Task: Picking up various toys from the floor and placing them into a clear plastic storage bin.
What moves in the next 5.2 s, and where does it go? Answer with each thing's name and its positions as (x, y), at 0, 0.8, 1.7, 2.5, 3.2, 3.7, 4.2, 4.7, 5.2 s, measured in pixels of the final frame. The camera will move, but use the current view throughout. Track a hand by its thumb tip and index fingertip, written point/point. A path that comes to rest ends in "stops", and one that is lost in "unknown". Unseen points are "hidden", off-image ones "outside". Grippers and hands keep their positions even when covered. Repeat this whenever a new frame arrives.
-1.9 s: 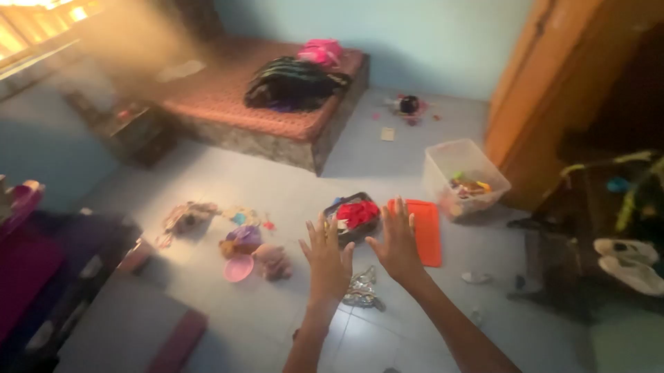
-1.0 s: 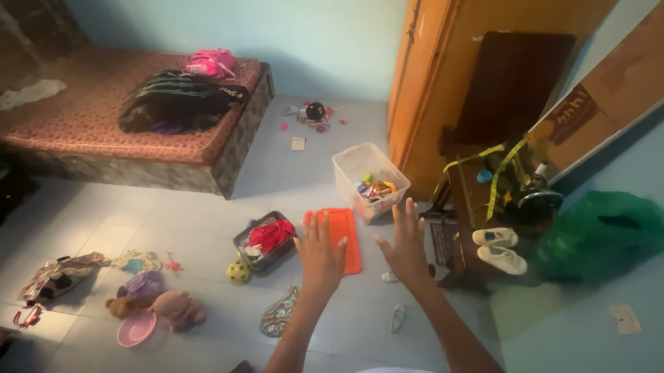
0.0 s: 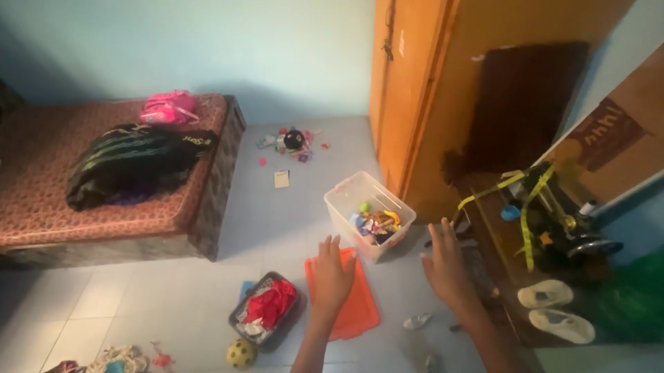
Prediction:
clear plastic storage bin: (369, 214) (369, 214) (369, 214) (361, 219) (364, 213) (366, 190) (349, 159) (336, 141) (338, 125)
left hand: (354, 256)/(336, 237) (345, 214)/(330, 199) (360, 199)/(349, 195) (350, 230)/(338, 235) (337, 222)/(335, 226) (337, 195)/(333, 199) (315, 168)/(312, 172) (304, 157)/(304, 163) (310, 140)/(310, 147)
right hand: (424, 257)/(433, 225) (401, 200)/(408, 175) (409, 191)/(407, 189) (398, 223)/(399, 220) (398, 211)/(401, 211) (410, 192)/(412, 194) (396, 143)/(400, 148) (380, 123)/(384, 122) (372, 103)/(377, 103)

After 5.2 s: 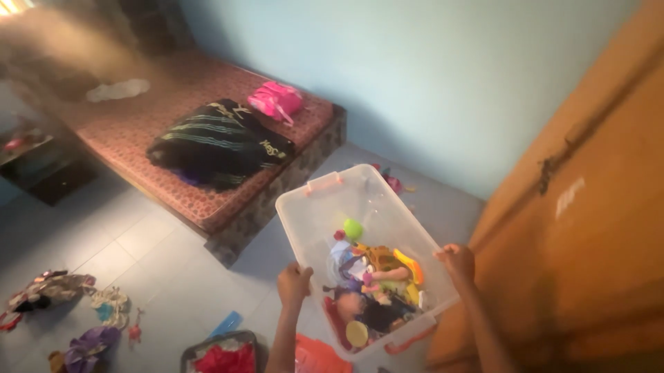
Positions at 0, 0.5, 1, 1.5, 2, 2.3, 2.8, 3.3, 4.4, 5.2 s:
clear plastic storage bin: (366, 259) (354, 212) (325, 190) (319, 171) (311, 164) (317, 164) (312, 178) (303, 193) (294, 232) (293, 243)
left hand: (309, 269)/(305, 275) (303, 225)/(302, 229) (281, 200)/(278, 206) (278, 183)/(277, 190) (276, 179)/(273, 183) (285, 182)/(284, 188) (286, 190)/(284, 197) (275, 203)/(273, 208) (265, 254)/(262, 256) (265, 265)/(262, 269)
right hand: (436, 252)/(443, 256) (418, 198)/(425, 202) (379, 173)/(387, 175) (370, 153)/(377, 158) (356, 143)/(360, 143) (353, 138)/(358, 139) (347, 156)/(350, 158) (340, 174)/(345, 175) (323, 215)/(324, 211) (319, 224)/(320, 221)

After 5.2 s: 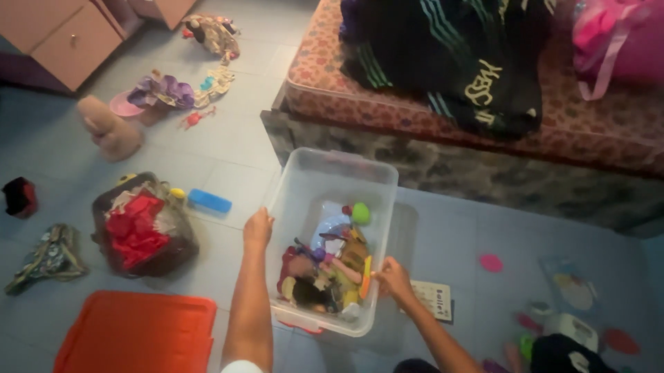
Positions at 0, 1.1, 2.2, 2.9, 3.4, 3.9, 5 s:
clear plastic storage bin: (330, 241) (317, 244) stops
small Ballet book: (432, 300) (427, 301) (446, 273) (434, 297) (393, 242) (401, 238) (402, 254)
left hand: (272, 218)/(264, 216) (263, 229)/(261, 211) (269, 239)/(249, 220) (409, 269)/(422, 247) (367, 236)/(374, 236) (374, 238)/(378, 235) (398, 253)/(408, 232)
right hand: (373, 273)/(381, 271) (434, 315)/(444, 284) (457, 286)/(452, 280) (445, 265)/(432, 259) (435, 247)/(415, 239) (429, 246)/(421, 235) (399, 269)/(403, 240)

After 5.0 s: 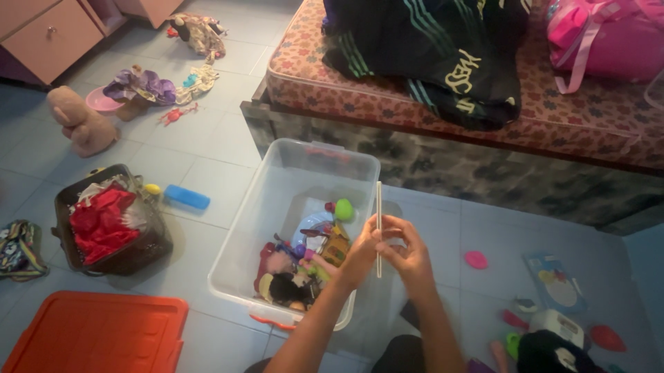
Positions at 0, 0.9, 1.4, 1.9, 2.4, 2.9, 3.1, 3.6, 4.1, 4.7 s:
small Ballet book: (379, 228) (384, 212) (375, 222) (392, 216) (394, 216) (382, 219) (372, 220) (322, 214) (301, 239) (291, 256)
left hand: (377, 232)/(388, 215) (334, 212)/(361, 203) (355, 227)/(380, 224) (352, 231)/(360, 209) (379, 222)/(372, 205) (363, 222)/(356, 208) (352, 222)/(345, 211) (292, 206)/(286, 199) (243, 201)/(245, 199) (244, 205)/(245, 205)
right hand: (377, 247)/(381, 219) (437, 225)/(427, 218) (373, 238)/(384, 224) (442, 224)/(430, 218) (429, 224)/(412, 218) (405, 236)/(402, 221) (396, 237)/(393, 223) (340, 229)/(337, 214) (309, 240)/(295, 233) (301, 247)/(300, 242)

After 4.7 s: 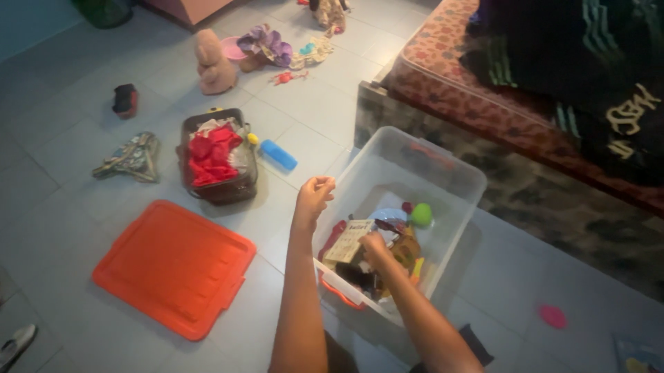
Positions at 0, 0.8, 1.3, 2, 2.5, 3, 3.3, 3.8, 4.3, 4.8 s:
black toy phone with green screen: (476, 345) (476, 345) (468, 354) (474, 335) (559, 303) (557, 305) (553, 298) (485, 258) (395, 227) (370, 255)
left hand: (333, 181)/(331, 180) (447, 240)/(440, 232) (439, 285)/(457, 261) (443, 297)/(455, 272) (444, 300)/(454, 276) (448, 301)/(453, 277) (447, 300)/(453, 276) (417, 244)/(424, 227) (366, 213)/(362, 200) (366, 218)/(359, 207)
right hand: (362, 237)/(361, 231) (508, 266)/(505, 256) (467, 336)/(487, 328) (466, 343)/(480, 331) (580, 325)/(542, 285) (579, 327)/(544, 285) (578, 322)/(538, 280) (512, 273)/(475, 244) (411, 224)/(388, 222) (367, 262)/(371, 253)

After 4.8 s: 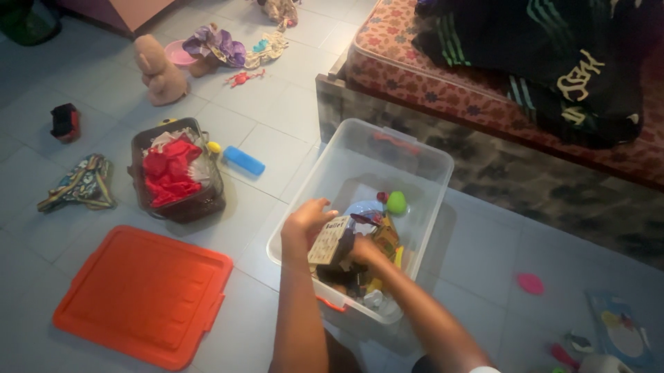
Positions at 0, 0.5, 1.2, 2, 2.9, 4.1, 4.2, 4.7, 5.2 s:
small pink toy dish: (530, 283) (530, 283) (530, 283) (530, 283) (524, 286) (525, 272) (523, 274) (520, 271) (493, 265)
left hand: (335, 213)/(327, 202) (342, 215)/(334, 202) (412, 235)/(413, 220) (414, 239)/(408, 209) (421, 230)/(422, 209) (417, 235)/(416, 208) (418, 235)/(418, 210) (427, 234)/(420, 210) (481, 242)/(478, 237)
right hand: (344, 256)/(347, 246) (344, 259)/(347, 247) (428, 239)/(447, 221) (503, 283)/(531, 278) (507, 295)/(521, 277) (548, 289)/(525, 259) (550, 295)/(523, 259) (543, 282)/(517, 258) (478, 272)/(506, 251)

